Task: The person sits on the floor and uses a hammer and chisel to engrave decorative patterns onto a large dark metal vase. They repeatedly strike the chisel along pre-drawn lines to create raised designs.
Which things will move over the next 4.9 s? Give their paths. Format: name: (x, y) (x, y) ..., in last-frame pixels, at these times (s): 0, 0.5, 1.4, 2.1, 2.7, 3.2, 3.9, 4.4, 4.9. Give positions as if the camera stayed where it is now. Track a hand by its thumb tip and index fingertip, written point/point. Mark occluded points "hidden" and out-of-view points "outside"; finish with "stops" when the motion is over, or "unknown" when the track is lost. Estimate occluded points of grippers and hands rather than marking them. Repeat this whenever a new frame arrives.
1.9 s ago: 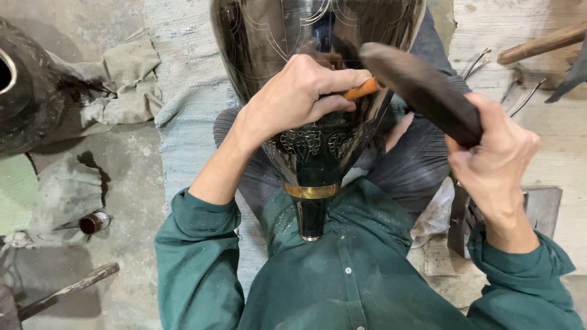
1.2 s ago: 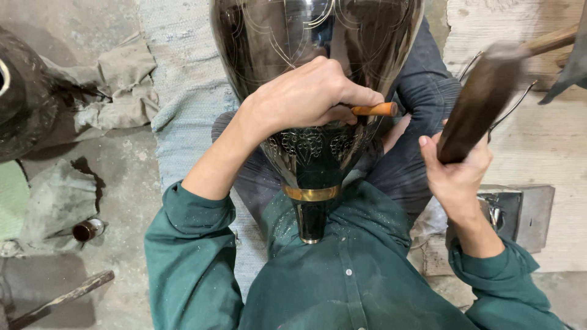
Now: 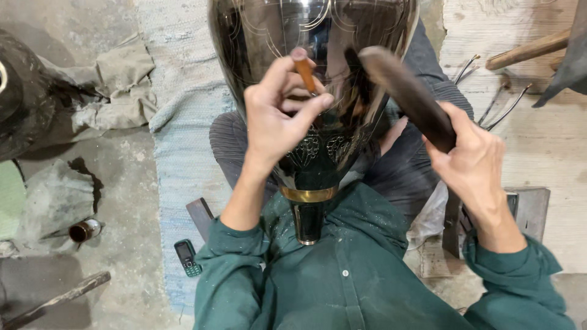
orange-handled chisel: (305, 73) (310, 87) hidden hidden (326, 95) (351, 89) (372, 114) (367, 121) (357, 102)
flat wooden mallet stick: (411, 97) (434, 46) (323, 78) (317, 120) (418, 87) (496, 91) (448, 130) (415, 141) (419, 135)
left hand: (324, 95)/(313, 64) (322, 94)/(310, 68) (311, 105)/(298, 101) (314, 118)/(304, 111) (333, 107)/(330, 82) (347, 106)/(363, 70) (356, 121)/(384, 104) (349, 130)/(382, 114) (344, 114)/(365, 97)
right hand: (428, 133)/(439, 110) (470, 83)/(470, 45) (439, 58)/(395, 28) (420, 97)/(385, 65) (442, 135)/(451, 98) (441, 129)/(467, 107) (422, 155)/(440, 138) (421, 155)/(441, 139) (426, 155)/(442, 137)

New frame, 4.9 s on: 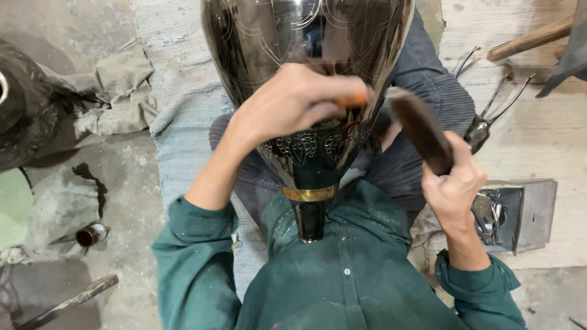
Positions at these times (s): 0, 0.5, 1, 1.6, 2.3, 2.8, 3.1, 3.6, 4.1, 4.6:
orange-handled chisel: (352, 100) (303, 87) hidden hidden hidden hidden (253, 96) (333, 89) (348, 90) (358, 102)
flat wooden mallet stick: (422, 130) (423, 72) (360, 79) (334, 101) (302, 130) (325, 131) (422, 90) (429, 116) (468, 114) (510, 149)
left hand: (339, 112)/(360, 94) (316, 95)/(303, 70) (308, 101)/(299, 98) (305, 108)/(297, 109) (309, 124)/(296, 113) (314, 123)/(311, 120) (275, 93)/(260, 86) (332, 106)/(343, 75) (341, 106)/(355, 78) (346, 113)/(373, 89)
right hand: (429, 151)/(446, 132) (468, 98)/(466, 63) (463, 61)/(434, 37) (445, 73)/(412, 48) (425, 95)/(393, 63) (444, 106)/(417, 77) (448, 123)/(470, 109) (397, 166)/(404, 164) (420, 151)/(436, 145) (432, 162)/(456, 158)

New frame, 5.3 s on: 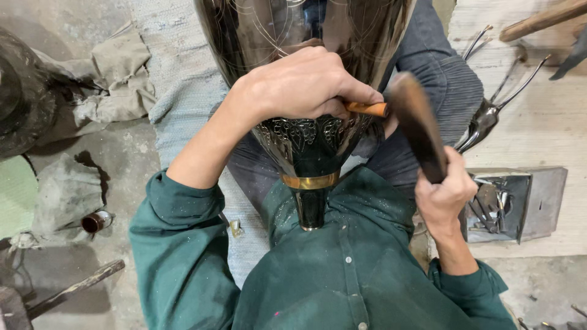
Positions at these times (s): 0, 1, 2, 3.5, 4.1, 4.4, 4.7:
orange-handled chisel: (367, 108) (310, 89) (321, 76) (366, 113) (358, 101) (362, 108) (364, 122)
flat wooden mallet stick: (419, 128) (387, 78) (466, 56) (435, 144) (480, 149) (428, 151) (448, 149)
left hand: (346, 115)/(382, 98) (321, 95)/(308, 85) (327, 91)/(326, 58) (347, 121)/(380, 104) (344, 113)/(371, 91) (344, 119)/(374, 96) (340, 124)/(374, 114)
right hand: (420, 156)/(444, 148) (462, 102)/(464, 75) (485, 107)/(492, 76) (413, 166)/(432, 161) (414, 166)/(436, 157) (412, 159)/(438, 155) (409, 154)/(428, 152)

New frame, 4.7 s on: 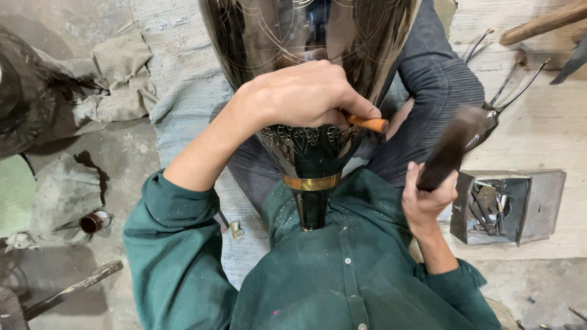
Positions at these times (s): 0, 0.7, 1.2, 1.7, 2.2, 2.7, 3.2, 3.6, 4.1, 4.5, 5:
orange-handled chisel: (368, 123) (363, 123) (294, 90) hidden hidden hidden (331, 81) (325, 85) (304, 78) (314, 87) (309, 93)
flat wooden mallet stick: (449, 150) (406, 146) (405, 91) (387, 73) (339, 103) (352, 87) (414, 57) (405, 74) (408, 68) (403, 70) (393, 69)
left hand: (344, 124)/(378, 115) (339, 124)/(373, 114) (310, 94)/(291, 70) (306, 94)/(292, 96) (295, 110)/(283, 101) (303, 97)/(296, 99) (334, 96)/(337, 68) (334, 97)/(325, 76) (315, 90)/(306, 60) (324, 95)/(312, 81) (320, 97)/(309, 90)
right hand: (411, 155)/(429, 154) (411, 164)/(429, 156) (435, 140)/(446, 111) (513, 68)/(503, 41) (488, 69)/(439, 42) (496, 79)/(456, 42) (480, 111)/(485, 71) (489, 126)/(476, 79) (481, 111)/(478, 71) (499, 84)/(493, 54) (493, 80)/(482, 50)

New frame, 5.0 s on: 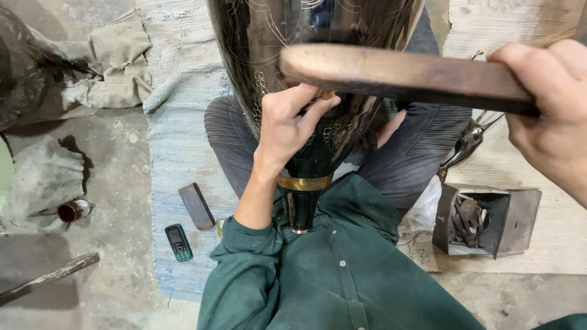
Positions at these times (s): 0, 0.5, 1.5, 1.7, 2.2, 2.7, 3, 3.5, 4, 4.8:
orange-handled chisel: (326, 93) (318, 105) (303, 127) (308, 127) (293, 98) (344, 85) (365, 93) (367, 94) (351, 89) (327, 99)
flat wooden mallet stick: (408, 77) (372, 95) (317, 172) (337, 154) (478, 89) (464, 95) (494, 91) (498, 103) (459, 77) (364, 89)
left hand: (336, 98)/(327, 90) (315, 105)/(308, 110) (324, 119)/(308, 109) (293, 135)/(315, 111) (310, 99)/(293, 84) (340, 100)/(354, 69) (353, 110)/(374, 78) (355, 110)/(376, 77) (345, 108)/(356, 75) (317, 106)/(304, 102)
right hand: (498, 93)/(493, 65) (501, 95)/(477, 66) (434, 114)/(417, 98) (438, 125)/(424, 101) (463, 129)/(500, 105) (448, 134)/(473, 120) (467, 134)/(493, 120) (457, 137)/(479, 125) (480, 122)/(498, 101) (481, 105)/(455, 65)

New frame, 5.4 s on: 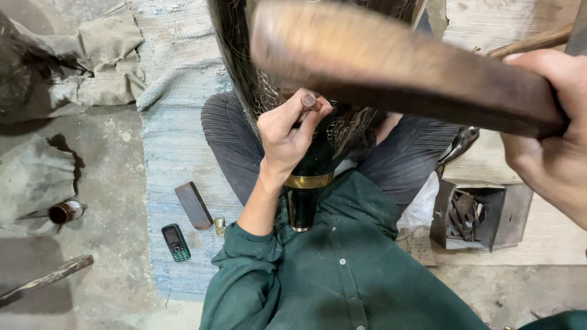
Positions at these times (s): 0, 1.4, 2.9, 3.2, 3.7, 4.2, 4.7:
orange-handled chisel: (311, 103) (332, 93) hidden (255, 65) (244, 101) (311, 59) (347, 37)
flat wooden mallet stick: (404, 70) (433, 84) (427, 117) (444, 108) (500, 129) (446, 96) (428, 64)
left hand: (321, 103)/(314, 102) (338, 104)/(333, 84) (333, 93)/(337, 77) (279, 78)/(265, 56) (265, 109)/(251, 91) (321, 73)/(319, 40) (352, 59)/(352, 9)
right hand: (499, 112)/(510, 67) (512, 119)/(518, 94) (444, 158)/(461, 142) (404, 169)/(417, 150) (406, 159)/(421, 144) (410, 148)/(423, 142) (450, 111)/(462, 78)

